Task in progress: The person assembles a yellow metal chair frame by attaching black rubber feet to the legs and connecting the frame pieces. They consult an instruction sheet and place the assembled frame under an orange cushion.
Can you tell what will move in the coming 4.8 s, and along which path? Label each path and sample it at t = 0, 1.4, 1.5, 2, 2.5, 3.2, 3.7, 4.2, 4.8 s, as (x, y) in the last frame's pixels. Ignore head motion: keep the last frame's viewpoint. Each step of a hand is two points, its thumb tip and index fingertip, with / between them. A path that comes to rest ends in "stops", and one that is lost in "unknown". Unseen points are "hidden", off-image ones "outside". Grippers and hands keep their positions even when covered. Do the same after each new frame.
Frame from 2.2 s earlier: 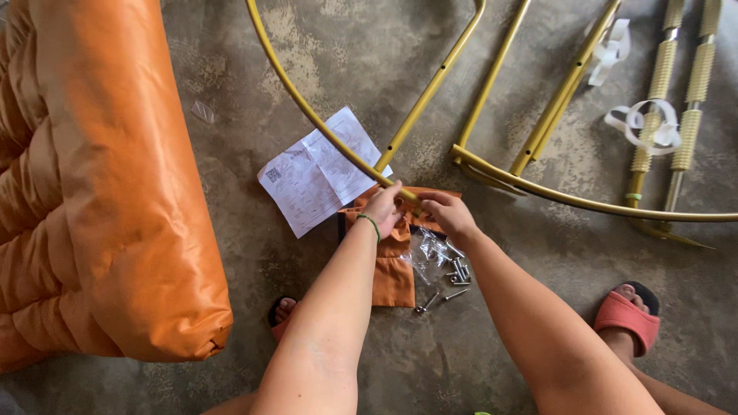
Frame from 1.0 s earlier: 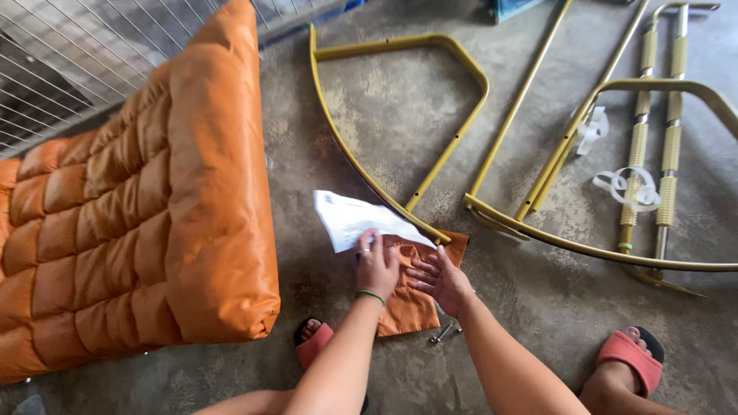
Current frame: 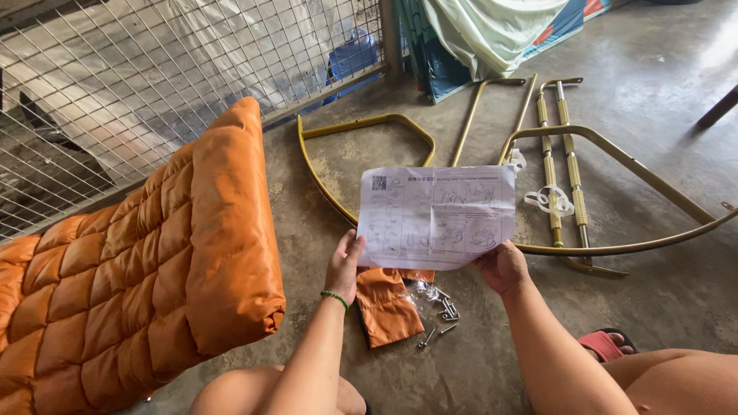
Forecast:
white instruction sheet: (436, 217) (427, 212) (428, 212) (428, 214) (429, 215) (432, 216) (431, 217) (428, 216) (425, 238)
right hand: (492, 229)/(478, 221) (488, 242)/(480, 227) (487, 243)/(479, 227) (485, 245)/(479, 228) (487, 245)/(479, 228) (489, 245)/(482, 231) (489, 246)/(483, 230) (487, 246)/(482, 231) (488, 218)/(484, 213)

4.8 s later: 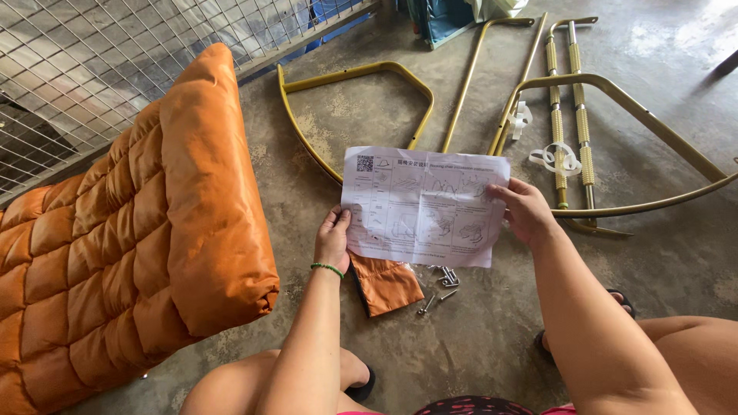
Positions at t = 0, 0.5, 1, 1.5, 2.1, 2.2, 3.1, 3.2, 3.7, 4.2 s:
white instruction sheet: (423, 206) (402, 188) (414, 189) (404, 197) (393, 216) (393, 217) (392, 223) (398, 219) (401, 214) (390, 216)
left hand: (346, 212)/(348, 206) (373, 189)/(371, 164) (451, 210)/(464, 181) (435, 150)/(446, 113) (404, 157)/(402, 154) (404, 159)/(401, 157) (387, 174)/(383, 165) (376, 178)/(367, 159) (331, 206)/(332, 204) (311, 212)/(315, 211)
right hand: (492, 184)/(487, 179) (480, 168)/(473, 166) (493, 167)/(480, 162) (488, 168)/(472, 162) (466, 176)/(453, 174) (464, 178)/(451, 176) (463, 185)/(451, 183) (468, 184)/(458, 182) (467, 184)/(456, 181) (456, 184)/(445, 184)

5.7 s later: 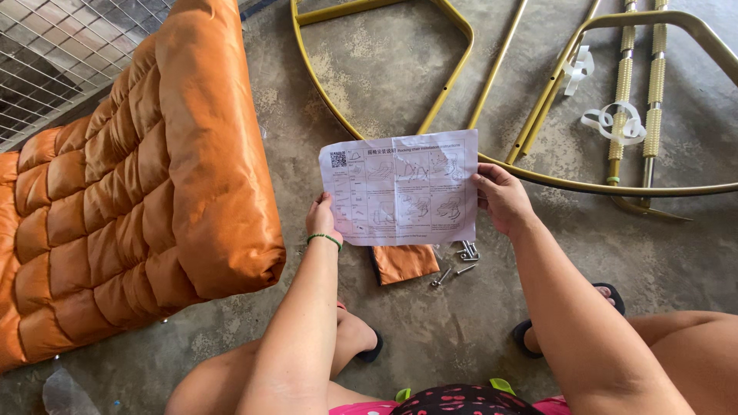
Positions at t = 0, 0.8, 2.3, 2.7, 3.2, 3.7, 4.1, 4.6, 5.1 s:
white instruction sheet: (400, 189) (402, 185) (440, 202) (458, 213) (463, 215) (484, 211) (492, 229) stops
gold curved rocker side frame: (381, 69) (381, 69) (381, 69) (381, 69) (376, 68) (380, 62) (389, 56) (396, 53) (368, 82)
left hand: (326, 194)/(329, 191) (329, 191)/(333, 188) (377, 228)/(381, 231) (381, 206)/(382, 206) (410, 188)/(393, 198) (382, 185)/(371, 192) (369, 165)/(359, 167) (377, 183)/(376, 187) (392, 233)/(395, 228)
right hand: (475, 176)/(470, 169) (476, 172)/(472, 167) (488, 189)/(484, 186) (511, 191)/(515, 179) (468, 232)/(460, 219) (466, 252)/(456, 245) (457, 254)/(449, 245) (437, 233)/(430, 226) (421, 117)/(438, 99)

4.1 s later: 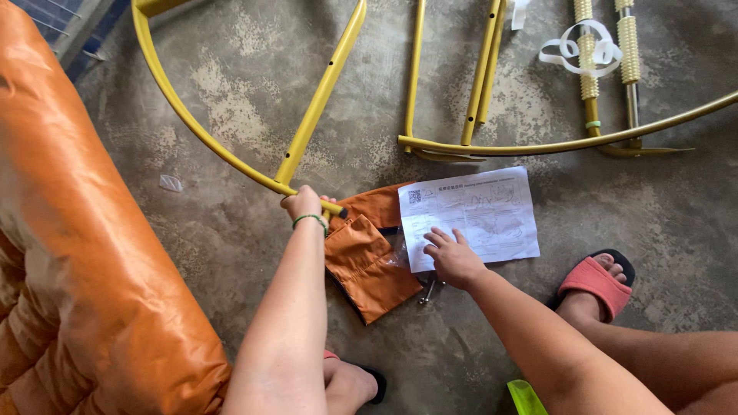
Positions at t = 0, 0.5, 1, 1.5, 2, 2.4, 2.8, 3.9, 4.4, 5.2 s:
gold curved rocker side frame: (248, 98) (208, 176) outside (200, 262) (183, 200) (216, 207) (232, 218) (191, 221) (233, 199) (238, 222)
left hand: (307, 190)/(297, 193) (319, 223)/(318, 230) (353, 289)/(355, 280) (318, 230)/(298, 216) (245, 167)/(179, 143) (246, 160)/(183, 143) (258, 179)/(196, 158) (235, 160)/(212, 162) (305, 120)/(277, 123) (360, 195)/(360, 172)
right hand: (439, 263)/(428, 252) (408, 254)/(399, 246) (334, 158)/(353, 114) (322, 190)/(323, 169) (302, 249)/(296, 206) (348, 278)/(341, 236) (373, 280)/(370, 237) (340, 284)/(327, 253) (330, 222)/(332, 165) (337, 150)/(364, 119)

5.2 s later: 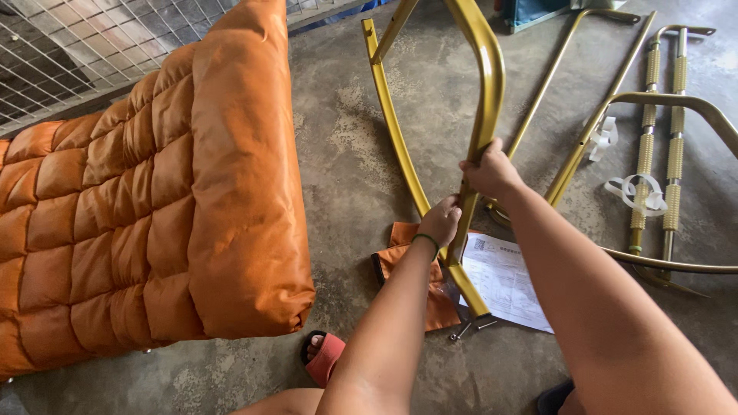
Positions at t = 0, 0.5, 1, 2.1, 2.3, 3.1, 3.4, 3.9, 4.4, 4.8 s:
gold curved rocker side frame: (455, 144) (420, 136) (395, 133) (401, 141) (406, 148) (421, 172) (427, 172) (432, 176) (416, 174) (410, 174)
orange quilted chair cushion: (161, 202) (161, 202) (161, 202) (161, 202) (161, 202) (120, 215) (166, 206) (189, 218) (210, 186) (210, 186)
left hand: (457, 203)/(460, 189) (423, 192)/(402, 174) (406, 189)/(384, 181) (385, 204)/(374, 182) (346, 209)/(334, 191) (302, 229)/(307, 241) (356, 169)/(359, 180) (441, 197)/(434, 186) (421, 189)/(404, 172) (417, 180)/(400, 164)
right hand: (462, 163)/(488, 151) (403, 163)/(426, 153) (375, 172)/(401, 162) (396, 164)/(406, 161) (401, 177)/(411, 171) (413, 192)/(424, 186) (420, 192)/(428, 189) (428, 177)/(429, 175) (441, 253)/(442, 248) (427, 279)/(424, 255)

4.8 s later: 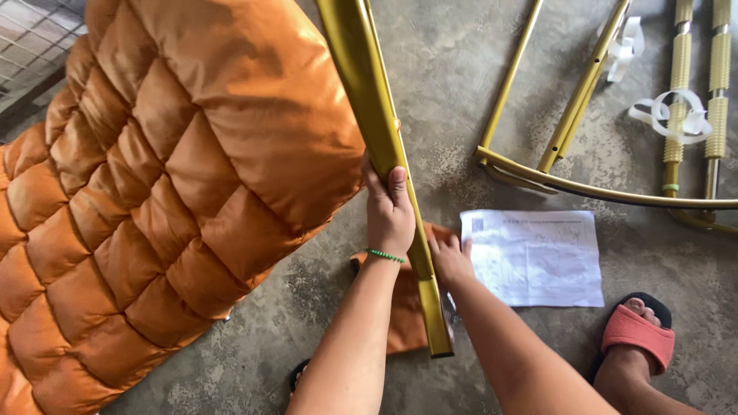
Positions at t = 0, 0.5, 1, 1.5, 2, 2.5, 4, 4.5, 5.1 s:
white instruction sheet: (532, 258) (608, 261) (602, 265) stops
gold curved rocker side frame: (389, 161) (406, 196) (395, 228) (389, 231) (424, 218) (428, 226) (444, 275) (465, 264) (485, 249)
orange quilted chair cushion: (156, 196) (156, 196) (156, 196) (156, 196) (156, 196) (156, 196) (156, 196) (156, 196) (180, 237)
orange fabric pouch: (409, 288) (409, 288) (409, 288) (409, 288) (456, 328) (548, 349) (564, 414) stops
clear plastic bag with screws: (465, 281) (465, 281) (465, 281) (480, 358) hidden hidden outside stops
left hand: (399, 170)/(375, 147) (415, 216)/(386, 185) (405, 255)/(379, 219) (393, 251)/(370, 214) (432, 239)/(406, 196) (440, 271)/(415, 235) (365, 274)/(363, 249) (293, 262)/(309, 258) (299, 240)/(308, 241)
right hand: (436, 260)/(429, 231) (529, 290)/(530, 263) (504, 342)/(503, 308) (470, 330)/(471, 315) (457, 298)/(436, 275) (554, 314)/(547, 297) (426, 325)/(454, 312) (438, 326)/(463, 318) (437, 330)/(454, 320)

